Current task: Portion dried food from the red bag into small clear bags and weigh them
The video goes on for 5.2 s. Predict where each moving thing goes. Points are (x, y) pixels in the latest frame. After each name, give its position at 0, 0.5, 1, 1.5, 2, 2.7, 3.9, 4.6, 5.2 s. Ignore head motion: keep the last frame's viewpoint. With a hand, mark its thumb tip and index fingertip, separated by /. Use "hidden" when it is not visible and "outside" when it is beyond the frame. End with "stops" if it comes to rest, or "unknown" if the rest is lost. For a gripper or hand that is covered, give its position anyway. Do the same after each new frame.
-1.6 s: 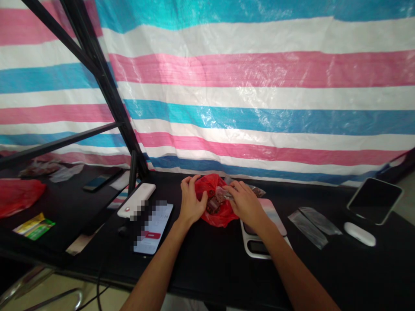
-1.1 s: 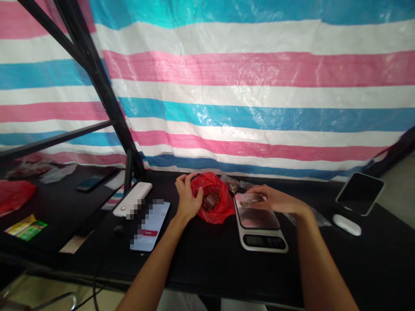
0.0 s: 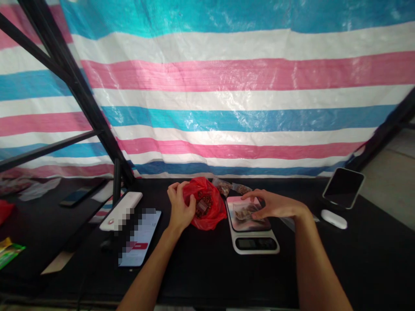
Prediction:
small clear bag of dried food: (248, 211) (242, 204) (197, 193) (184, 192) (185, 189) (199, 198) (189, 191) (196, 197) (202, 195)
small clear plastic scoop cup: (202, 206) (202, 206) (203, 205) (205, 203) (206, 201) (205, 190) (210, 192) (205, 187) hidden
left hand: (190, 195)/(189, 184) (193, 195)/(194, 187) (199, 191)/(200, 189) (188, 190)/(191, 192) (190, 192)/(189, 190) (201, 202)/(203, 191) (195, 194)/(194, 192) (199, 198)/(200, 191) (197, 192)/(199, 182)
right hand: (253, 217)/(242, 200) (241, 211)/(242, 207) (205, 200)/(202, 189) (205, 208)/(197, 200) (207, 204)/(198, 195) (212, 197)/(197, 190) (213, 198)/(205, 191) (212, 191)/(204, 182) (203, 205)/(199, 188)

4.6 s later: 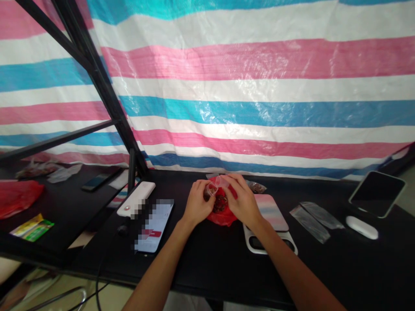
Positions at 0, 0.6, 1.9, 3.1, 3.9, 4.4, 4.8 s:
small clear bag of dried food: (209, 191) (216, 190) (264, 209) (262, 193) (229, 193) (259, 209) (259, 209)
small clear plastic scoop cup: (220, 181) hidden (221, 199) stops
left hand: (212, 193)/(214, 185) (211, 186)/(213, 176) (206, 203)/(218, 193) (203, 187)/(209, 186) (199, 185)/(206, 184) stops
right hand: (227, 187)/(219, 177) (216, 200)/(213, 182) (265, 196)/(258, 183) (259, 199)/(256, 194) (229, 196)/(227, 192) (262, 194)/(257, 183) (271, 174)/(265, 174)

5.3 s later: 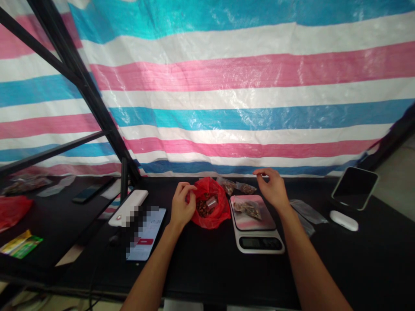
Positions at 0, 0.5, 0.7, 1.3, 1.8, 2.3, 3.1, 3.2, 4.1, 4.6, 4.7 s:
small clear bag of dried food: (248, 209) (248, 209) (248, 209) (248, 209) (248, 209) (248, 209) (216, 200) (215, 201) (243, 201) (254, 210) (254, 210)
right hand: (259, 174)/(253, 174) (256, 175)/(250, 175) (256, 175)/(250, 176) (250, 182)/(245, 182) (252, 180)/(247, 181) (242, 195)/(239, 191) (215, 202)/(212, 199) (214, 204)/(212, 202) (236, 205)/(235, 202) (251, 197)/(244, 187) (251, 193)/(245, 184)

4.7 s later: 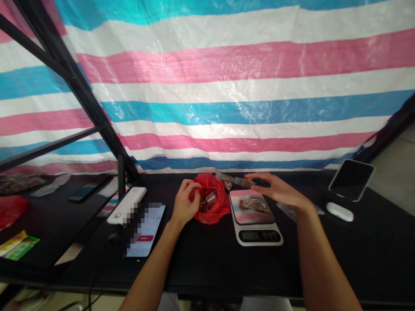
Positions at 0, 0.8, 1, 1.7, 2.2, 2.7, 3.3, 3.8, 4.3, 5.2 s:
small clear bag of dried food: (253, 204) (251, 201) (251, 201) (215, 197) (215, 197) (249, 197) (252, 201) (252, 201) (249, 199) (209, 193)
left hand: (196, 190)/(202, 188) (193, 189)/(199, 187) (194, 189)/(200, 189) (193, 189)/(199, 189) (192, 188)/(198, 189) (193, 188)/(199, 189) (193, 189)/(199, 189) (193, 189)/(198, 189) (199, 192)/(205, 193) (205, 189)/(207, 189)
right hand: (251, 187)/(244, 178) (250, 209)/(240, 190) (250, 207)/(245, 196) (217, 198)/(210, 193) (216, 198)/(206, 188) (249, 202)/(240, 194) (259, 175)/(253, 172) (255, 181)/(248, 177) (240, 198)/(241, 195) (213, 186)/(214, 186)

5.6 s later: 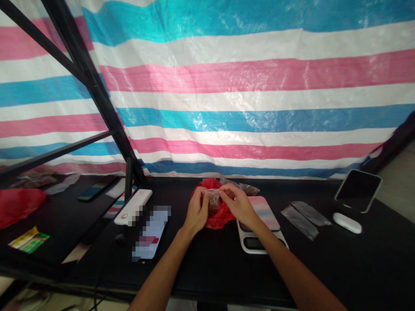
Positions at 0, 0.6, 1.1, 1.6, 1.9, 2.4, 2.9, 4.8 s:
small clear bag of dried food: (213, 200) (213, 201) (215, 200) (213, 202) (232, 188) (259, 185) (263, 186) (263, 186)
small clear zip bag: (311, 213) (311, 213) (311, 213) (311, 213) (311, 213) (311, 213) (303, 207) (181, 187)
left hand: (207, 193)/(210, 196) (206, 192)/(211, 197) (210, 195)/(213, 197) (212, 196)/(213, 199) (202, 196)/(207, 191) (198, 193)/(204, 192) (199, 197)/(206, 194) (185, 184)/(183, 183)
right hand: (219, 191)/(218, 192) (218, 193)/(218, 196) (218, 191)/(218, 196) (214, 196)/(213, 199) (240, 176)/(238, 177) (265, 178)/(264, 180) (301, 205)/(300, 201) (229, 206)/(214, 192)

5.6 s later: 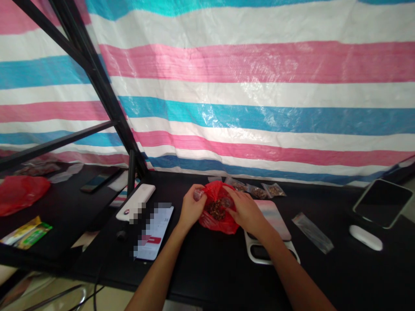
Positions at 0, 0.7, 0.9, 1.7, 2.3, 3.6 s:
small clear zip bag: (198, 194) (204, 196) (203, 196) (205, 195) (210, 199) (212, 201)
small clear plastic scoop cup: (226, 202) (227, 203) (227, 203) (229, 196) (223, 195) (228, 191)
left hand: (205, 194)/(206, 190) (211, 196)/(211, 193) (211, 195)/(210, 192) (207, 196)/(201, 180) (212, 200)/(211, 185) (218, 201)/(215, 186)
right hand: (230, 207)/(223, 187) (230, 206)/(222, 197) (227, 207)/(220, 199) (228, 199)/(222, 190) (221, 198)/(218, 186) (231, 197)/(225, 186)

